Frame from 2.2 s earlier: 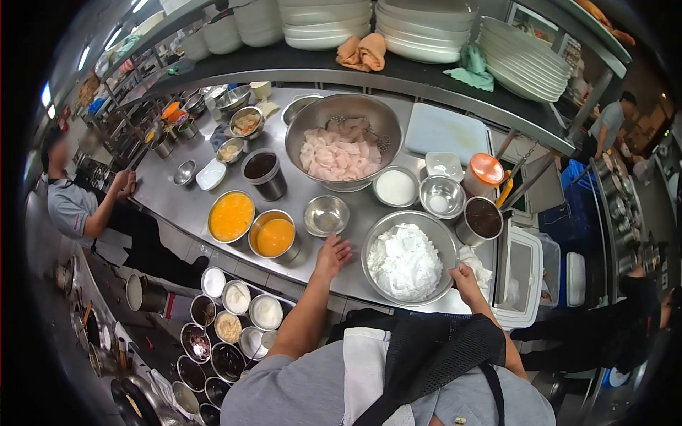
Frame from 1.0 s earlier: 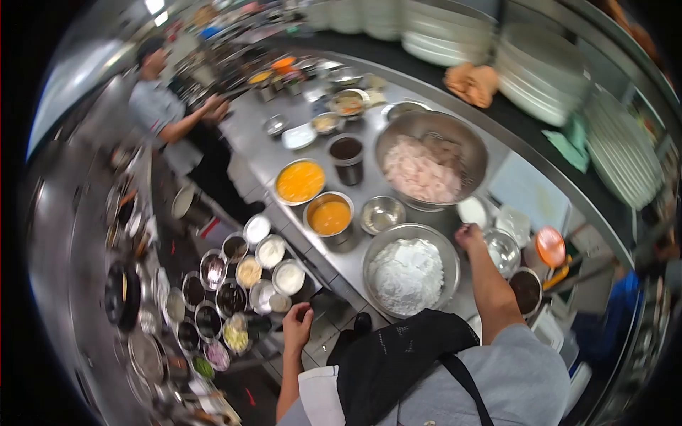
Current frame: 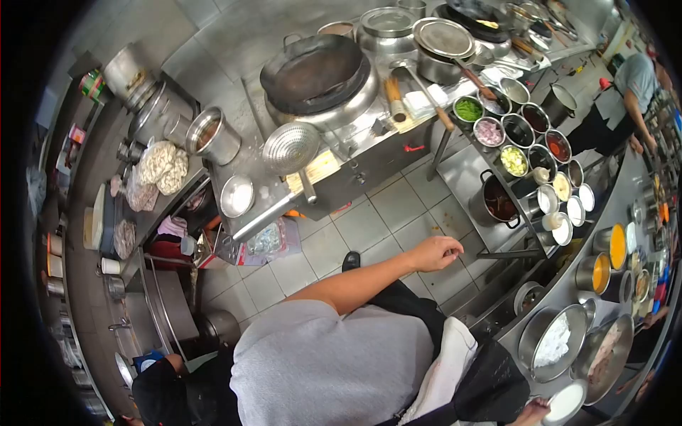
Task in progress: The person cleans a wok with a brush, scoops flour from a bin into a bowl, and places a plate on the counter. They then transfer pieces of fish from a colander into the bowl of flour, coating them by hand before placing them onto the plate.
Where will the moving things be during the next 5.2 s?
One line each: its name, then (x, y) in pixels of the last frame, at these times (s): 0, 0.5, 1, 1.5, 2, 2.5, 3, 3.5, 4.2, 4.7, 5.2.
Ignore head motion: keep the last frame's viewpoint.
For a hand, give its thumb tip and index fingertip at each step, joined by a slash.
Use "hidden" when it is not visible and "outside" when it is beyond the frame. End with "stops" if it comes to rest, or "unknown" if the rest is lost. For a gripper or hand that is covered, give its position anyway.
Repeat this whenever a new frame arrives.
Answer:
large steel bowl of flour: (554, 342) (554, 342) (554, 342) (554, 342) (554, 342) (554, 342) (554, 342) (554, 342) (534, 345) (510, 363) (509, 364)
small steel bowl of white granules: (565, 403) (480, 227) (246, 195) (318, 205) (528, 336) (547, 418) (526, 412) stops
left hand: (455, 254)/(460, 250) (308, 207)/(313, 202) (228, 215)/(237, 213) (288, 216)/(294, 206) (511, 318)/(520, 314) (555, 407)/(553, 406) (541, 404)/(546, 398) (583, 351)/(588, 351) (576, 306)/(576, 302) (590, 314)/(587, 316) (630, 297)/(633, 278)
right hand: (548, 397)/(543, 398) (472, 261)/(467, 269) (275, 200)/(278, 210) (351, 246)/(349, 257) (479, 394)/(475, 391) outside (427, 417)/(426, 412) (502, 400)/(499, 396) (524, 384)/(521, 386) (512, 391)/(514, 388) (513, 390)/(515, 388)

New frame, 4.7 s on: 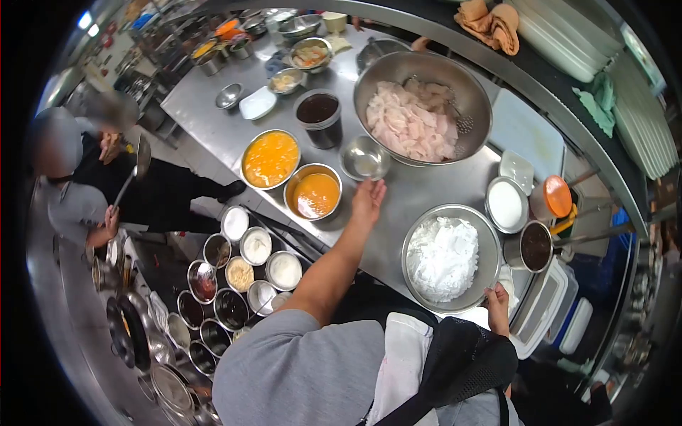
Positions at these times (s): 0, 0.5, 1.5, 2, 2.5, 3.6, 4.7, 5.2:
small empty steel bowl: (364, 160) (356, 142) (356, 142) (356, 142) (356, 142) (356, 142) (356, 142) (353, 129)
plastic tub of dark sauce: (320, 117) (319, 115) (321, 98) stops
steel pot of yellow egg yolks: (271, 160) (271, 160) (271, 160) (271, 160) (272, 148) (276, 138) stops
steel pot of orange beaten egg: (314, 193) (314, 193) (314, 193) (314, 193) (314, 193) (308, 194) (296, 189) (296, 189)
left hand: (369, 177)/(371, 175) (328, 119)/(301, 115) (302, 106)/(282, 98) (255, 184)/(252, 182) (243, 162)/(240, 156) (282, 194)/(282, 188) (357, 153)/(365, 162) (350, 139)/(351, 142)
right hand: (487, 286)/(483, 284) (486, 287)/(483, 285) (486, 287)/(482, 283) (486, 286)/(481, 281) (485, 285)/(481, 280) (487, 280)/(482, 277) (478, 289)/(475, 288) (474, 288)/(470, 287)

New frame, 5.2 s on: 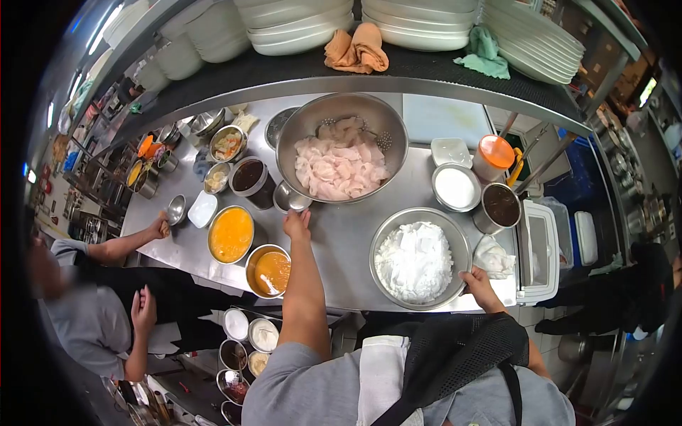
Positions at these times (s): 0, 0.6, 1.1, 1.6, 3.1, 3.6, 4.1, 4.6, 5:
large steel bowl of flour: (420, 259) (427, 261) (429, 263) (418, 262) (401, 245) stops
small empty steel bowl: (291, 197) (366, 228) (428, 130) (423, 125) stops
white oval plate: hidden hidden hidden hidden outside outside (448, 1) (475, 39) (497, 78)
left hand: (293, 206)/(296, 207) (350, 255)/(351, 249) (425, 136)/(422, 138) (362, 200)/(348, 198) (302, 215)/(275, 214) (543, 18)/(535, 2) unknown
right hand: (462, 271)/(458, 273) (470, 271)/(467, 274) (473, 271)/(469, 278) (468, 271)/(464, 276) (461, 276)/(452, 284) (513, 245)/(509, 247) unknown

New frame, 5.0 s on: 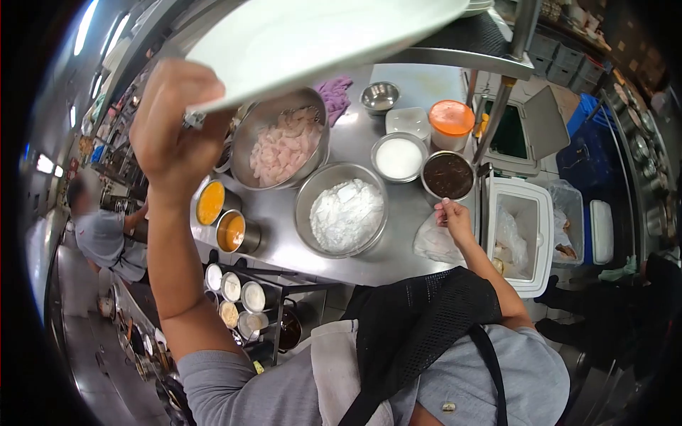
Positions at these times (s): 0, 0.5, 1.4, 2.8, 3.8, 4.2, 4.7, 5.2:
white oval plate: (325, 37) (211, 237) (355, 283) (360, 233) stops
crumpled white cloth: (438, 240) (438, 240) (459, 228) (467, 223) stops
handful of raw fish slices: hidden hidden hidden hidden hidden (292, 151) (293, 143) (277, 132)
left hand: (233, 87)/(219, 81) (186, 299)/(170, 300) (311, 311)/(310, 310) (240, 225)/(239, 222) (269, 184)/(268, 179) (268, 175)/(263, 138) (268, 157)/(272, 130) (249, 154)/(248, 124)
right hand: (445, 196)/(436, 206) (398, 191)/(399, 203) (447, 237)/(444, 244) (178, 288)/(181, 282) (316, 217)/(316, 212) (286, 144)/(296, 122) (264, 144)/(271, 129) (242, 146)/(250, 127)

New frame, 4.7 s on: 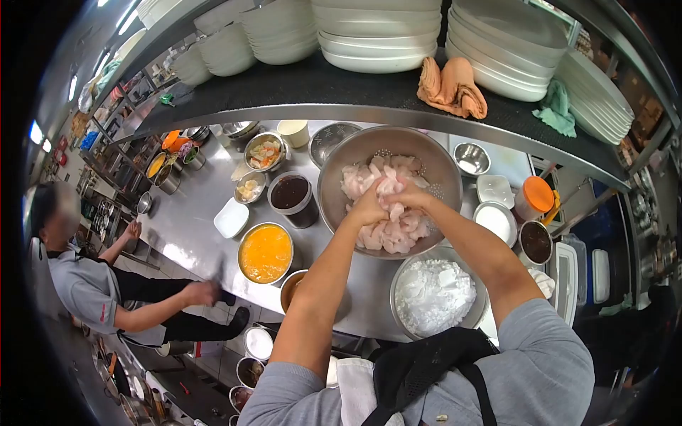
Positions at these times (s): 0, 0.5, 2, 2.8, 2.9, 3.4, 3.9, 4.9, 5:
handful of raw fish slices: (390, 196) (412, 188) (435, 302) (435, 302) (435, 302) (435, 302) (434, 302) (427, 298) (429, 299)
handful of raw fish slices: hidden hidden (402, 225) (387, 215) (383, 210) (438, 273) (444, 294) (437, 285) (438, 287)
left hand: (392, 216)/(386, 180) (418, 222)/(421, 180) (398, 240)/(394, 207) (377, 237)/(376, 227) (376, 231)/(374, 215) (433, 296)/(429, 262) (446, 315)/(438, 290) (430, 274)/(417, 265) (430, 280)/(416, 268)
right hand: (383, 198)/(382, 177) (412, 210)/(410, 183) (478, 297)/(470, 280) (380, 219)/(381, 199) (376, 216)/(369, 197) (442, 296)/(427, 264) (451, 311)/(445, 289) (449, 277)/(457, 266) (450, 280)/(459, 269)

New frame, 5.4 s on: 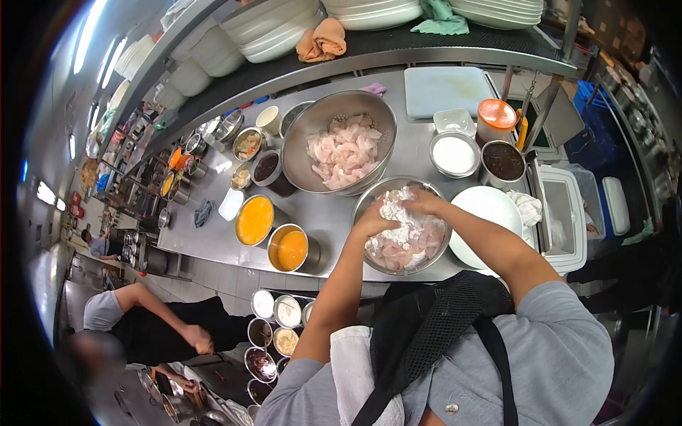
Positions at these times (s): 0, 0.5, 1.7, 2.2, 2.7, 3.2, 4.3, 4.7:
left hand: (396, 221)/(388, 196) (392, 221)/(388, 204) (399, 225)/(383, 194) (384, 241)/(387, 210) (405, 234)/(391, 199) (391, 235)/(379, 203) (400, 238)/(386, 197) (398, 224)/(393, 203)
right hand: (400, 201)/(408, 186) (402, 212)/(401, 190) (389, 206)/(404, 195) (400, 226)/(398, 199) (409, 230)/(402, 202) (405, 222)/(398, 193) (401, 228)/(398, 202) (410, 214)/(399, 197)

